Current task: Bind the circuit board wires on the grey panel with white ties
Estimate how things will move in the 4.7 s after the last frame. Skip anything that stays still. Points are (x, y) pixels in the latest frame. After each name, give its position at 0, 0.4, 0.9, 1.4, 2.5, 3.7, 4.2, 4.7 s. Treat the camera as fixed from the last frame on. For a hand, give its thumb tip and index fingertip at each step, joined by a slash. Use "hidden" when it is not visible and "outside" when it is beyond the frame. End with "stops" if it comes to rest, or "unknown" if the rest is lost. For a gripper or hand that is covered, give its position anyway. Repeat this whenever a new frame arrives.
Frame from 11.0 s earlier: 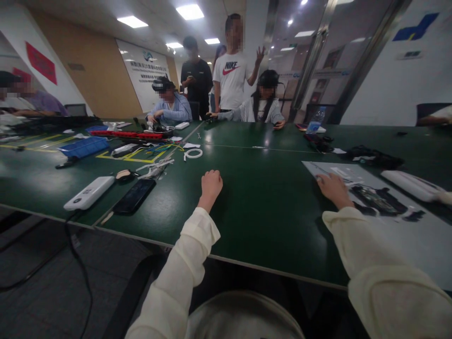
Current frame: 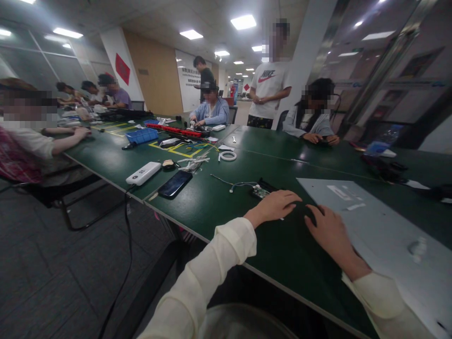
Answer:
left hand: (296, 206)/(304, 202) (299, 210)/(301, 211) (301, 214)/(304, 214) (301, 217)/(303, 216) (301, 215)/(301, 216) (304, 214)/(302, 213) (276, 188)/(281, 189) (263, 200)/(272, 196)

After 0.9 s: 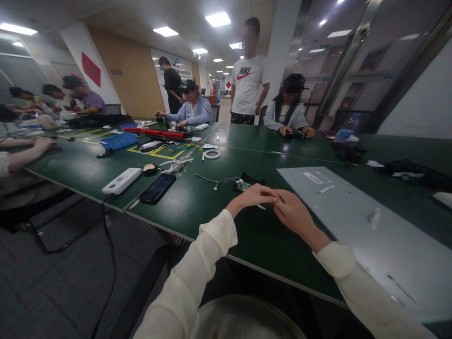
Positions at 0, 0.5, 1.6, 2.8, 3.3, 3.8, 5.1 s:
left hand: (277, 202)/(280, 202) (277, 205)/(279, 204) (277, 203)/(278, 204) (279, 202)/(279, 200) (254, 181)/(260, 181) (244, 194)/(252, 189) (249, 196)/(251, 186)
right hand: (276, 205)/(269, 200) (277, 206)/(268, 201) (276, 207)/(268, 202) (279, 204)/(268, 194) (290, 197)/(290, 184) (292, 198)/(295, 191) (278, 204)/(277, 195)

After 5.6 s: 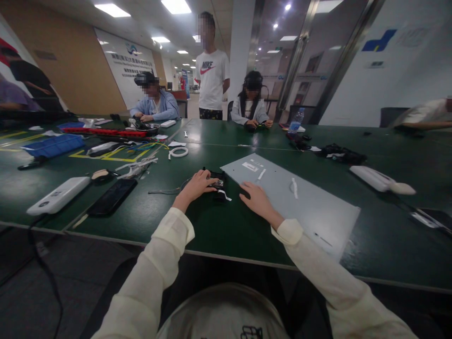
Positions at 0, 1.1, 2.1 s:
grey panel: (294, 196) (285, 199) (271, 200)
left hand: (215, 189)/(219, 180) (213, 180)/(217, 169) (217, 189)/(219, 182)
right hand: (241, 195)/(240, 186) (234, 202)/(232, 191) (248, 180)/(241, 175)

